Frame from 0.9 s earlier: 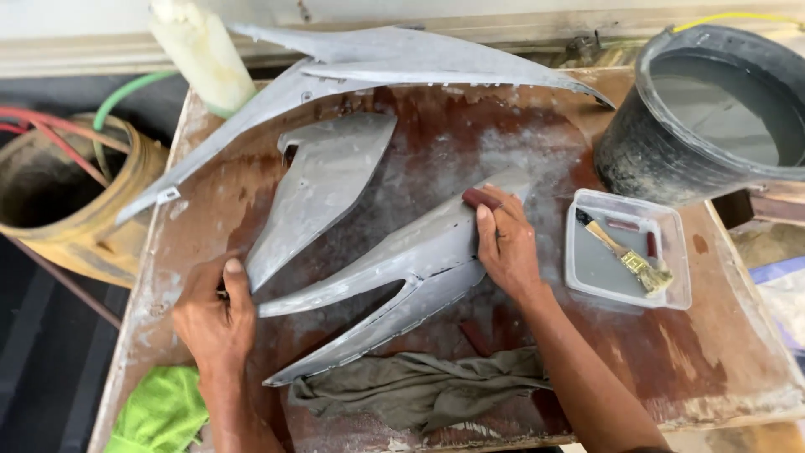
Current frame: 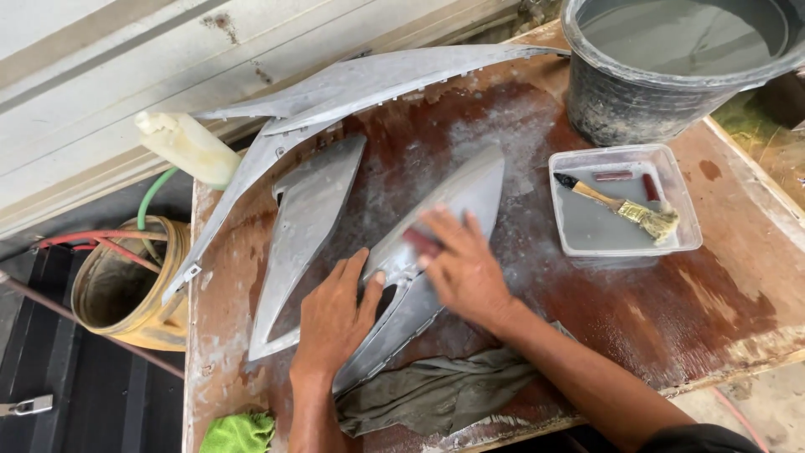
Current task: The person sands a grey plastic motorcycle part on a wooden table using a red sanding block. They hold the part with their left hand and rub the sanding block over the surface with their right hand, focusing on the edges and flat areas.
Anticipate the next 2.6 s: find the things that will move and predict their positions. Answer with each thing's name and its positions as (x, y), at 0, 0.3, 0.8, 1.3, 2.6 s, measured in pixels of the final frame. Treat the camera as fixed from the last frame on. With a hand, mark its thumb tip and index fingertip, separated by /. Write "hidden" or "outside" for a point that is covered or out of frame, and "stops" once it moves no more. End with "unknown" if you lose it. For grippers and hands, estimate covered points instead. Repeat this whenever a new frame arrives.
grey V-shaped plastic motorcycle fairing: (400, 258) (396, 258) (405, 244) stops
red sanding block: (421, 242) (414, 254) (444, 227) (435, 238) (471, 202)
left hand: (379, 277)/(362, 254) (381, 272)/(363, 253) (392, 264)/(373, 234) (386, 250)/(372, 235) (395, 257)/(371, 228)
right hand: (422, 257)/(428, 278) (416, 272)/(431, 297) (441, 244)/(441, 244) (431, 255)/(430, 248) (465, 220)/(464, 213)

